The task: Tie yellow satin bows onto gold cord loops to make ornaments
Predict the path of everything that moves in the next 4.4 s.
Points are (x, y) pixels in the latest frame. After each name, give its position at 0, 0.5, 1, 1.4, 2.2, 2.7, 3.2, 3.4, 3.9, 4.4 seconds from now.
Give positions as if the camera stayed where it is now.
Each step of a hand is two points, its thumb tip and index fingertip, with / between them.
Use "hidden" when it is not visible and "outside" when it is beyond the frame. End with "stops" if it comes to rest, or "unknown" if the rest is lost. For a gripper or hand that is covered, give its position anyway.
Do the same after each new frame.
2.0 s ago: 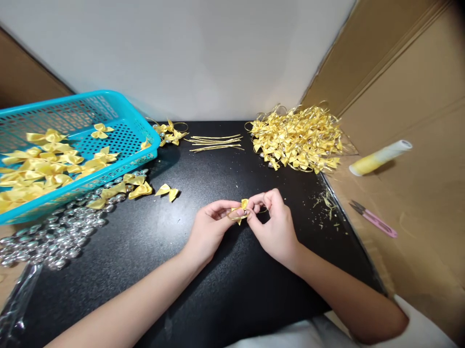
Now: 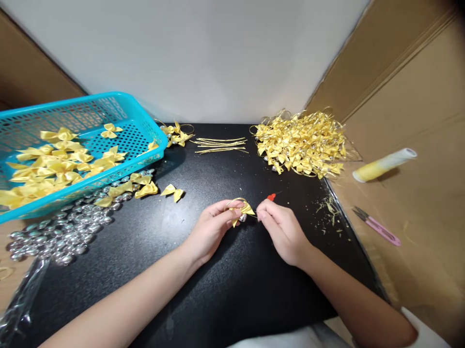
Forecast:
left hand: (247, 212)/(246, 207) (247, 212)/(247, 206) (248, 215)/(248, 209) (249, 216)/(248, 211) (250, 218)/(249, 213) (251, 217)/(249, 212) (251, 215)/(248, 211) (248, 213)/(238, 212) (248, 214)/(245, 211) (248, 214)/(242, 213)
right hand: (261, 211)/(263, 226) (254, 213)/(249, 221) (253, 213)/(248, 222) (253, 214)/(248, 223) (256, 214)/(246, 222) (255, 212)/(246, 220) (254, 209)/(246, 219) (255, 208)/(251, 215) (253, 209)/(252, 217) (254, 209)/(253, 218)

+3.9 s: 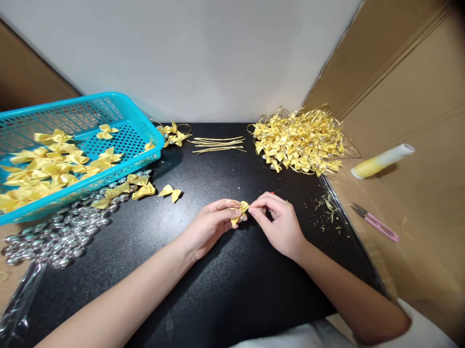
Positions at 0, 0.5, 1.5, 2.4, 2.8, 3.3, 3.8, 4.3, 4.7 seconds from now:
yellow satin bow with gold loop and bell: (240, 213) (241, 213) (240, 213) (239, 211) (241, 213) (240, 210) (241, 213) (241, 212) (236, 204)
needle with yellow thread: hidden hidden hidden hidden hidden hidden (249, 220) (248, 224) (290, 197)
left hand: (246, 213)/(242, 210) (246, 213)/(240, 212) (247, 214)/(240, 212) (245, 213)/(240, 211) (247, 216)/(243, 209) (245, 212)/(238, 210) (247, 214)/(236, 212) (247, 217)/(236, 217) (241, 207)/(232, 204)
right hand: (251, 208)/(250, 216) (252, 208)/(251, 217) (248, 208)/(247, 218) (252, 207)/(246, 213) (251, 207)/(246, 216) (251, 207)/(251, 213) (249, 214)/(245, 214) (248, 211)/(245, 217) (364, 187)/(360, 191)

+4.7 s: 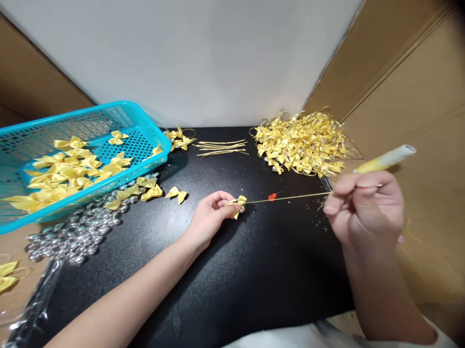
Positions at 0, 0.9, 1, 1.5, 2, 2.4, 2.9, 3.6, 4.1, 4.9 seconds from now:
yellow satin bow with gold loop and bell: (239, 205) (241, 212) (240, 210) (240, 207) (245, 212) stops
needle with yellow thread: (291, 197) (298, 202) (293, 201) (273, 217) hidden hidden hidden hidden hidden hidden
left hand: (244, 207)/(235, 205) (248, 215)/(246, 209) (246, 212)/(243, 203) (246, 209)/(241, 208) (249, 217)/(245, 212) (247, 214)/(243, 212) (249, 217)/(244, 212) (248, 216)/(242, 211) (245, 214)/(237, 213) (243, 211)/(241, 216)
right hand: (359, 187)/(357, 191) (398, 194)/(435, 193) (397, 201)/(438, 206) (312, 206)/(321, 202) (256, 211)/(249, 211) (255, 220)/(256, 219) (255, 220)/(257, 222) (253, 219)/(255, 221) (253, 215)/(256, 220) (251, 214)/(257, 218)

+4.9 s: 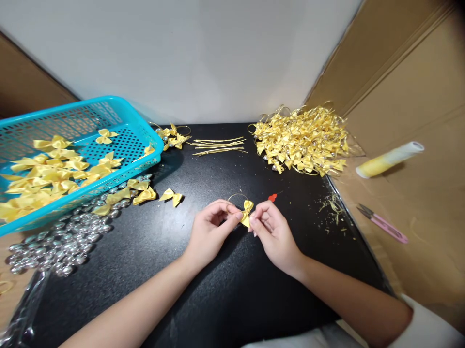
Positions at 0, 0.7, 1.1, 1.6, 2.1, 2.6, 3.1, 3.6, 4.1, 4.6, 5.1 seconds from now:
right hand: (251, 217)/(257, 221) (251, 218)/(259, 222) (251, 216)/(258, 221) (250, 216)/(258, 221) (250, 218)/(257, 223) (250, 218)/(257, 222) (243, 223)/(254, 223) (247, 217)/(256, 217) (245, 221)/(254, 221) (250, 215)/(249, 223) (253, 215)/(252, 222)

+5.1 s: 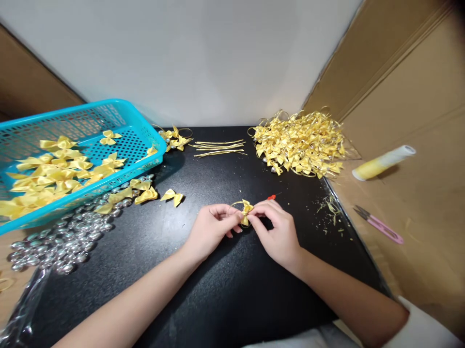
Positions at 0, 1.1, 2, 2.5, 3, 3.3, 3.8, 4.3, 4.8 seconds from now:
yellow satin bow with gold loop and bell: (246, 212) (249, 214) (247, 216) (247, 214) (247, 217) (247, 217) (246, 218) (241, 223) (241, 221)
needle with yellow thread: hidden (252, 225) (249, 228) (280, 198) (291, 194) (291, 193) (279, 206) (267, 217) (272, 225)
left hand: (247, 216)/(243, 222) (249, 217)/(242, 224) (250, 219)/(246, 222) (246, 218)/(241, 223) (246, 220)/(241, 226) (246, 220)/(241, 225) (246, 210)/(239, 222) (222, 220)/(221, 217) (237, 215)/(231, 224)
right hand: (252, 215)/(251, 221) (263, 209)/(256, 213) (250, 212)/(247, 217) (311, 185)/(309, 188) (358, 167)/(360, 171) (364, 166)/(364, 170) (324, 194)/(323, 194) (306, 214)/(305, 219) (315, 226)/(314, 233)

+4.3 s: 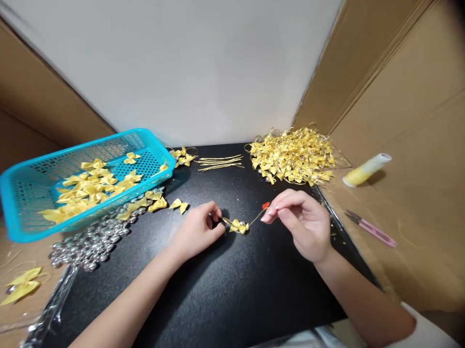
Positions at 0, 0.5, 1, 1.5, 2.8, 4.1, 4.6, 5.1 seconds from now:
yellow satin bow with gold loop and bell: (238, 227) (238, 225) (240, 215) (235, 213) (236, 214) (240, 225) stops
needle with yellow thread: (256, 217) (259, 225) (263, 206) (241, 224) (238, 230) (236, 264) stops
left hand: (221, 225)/(220, 221) (233, 219)/(229, 228) (237, 211)/(233, 218) (234, 210)/(233, 216) (226, 213)/(227, 222) (240, 216)/(231, 220) (237, 223)/(234, 223) (237, 227)/(237, 230)
right hand: (281, 210)/(278, 213) (284, 217)/(281, 221) (292, 192)/(290, 194) (245, 224)/(244, 228) (245, 220)/(248, 224) (242, 222)/(242, 229) (242, 233)/(244, 235) (244, 221)/(240, 226)

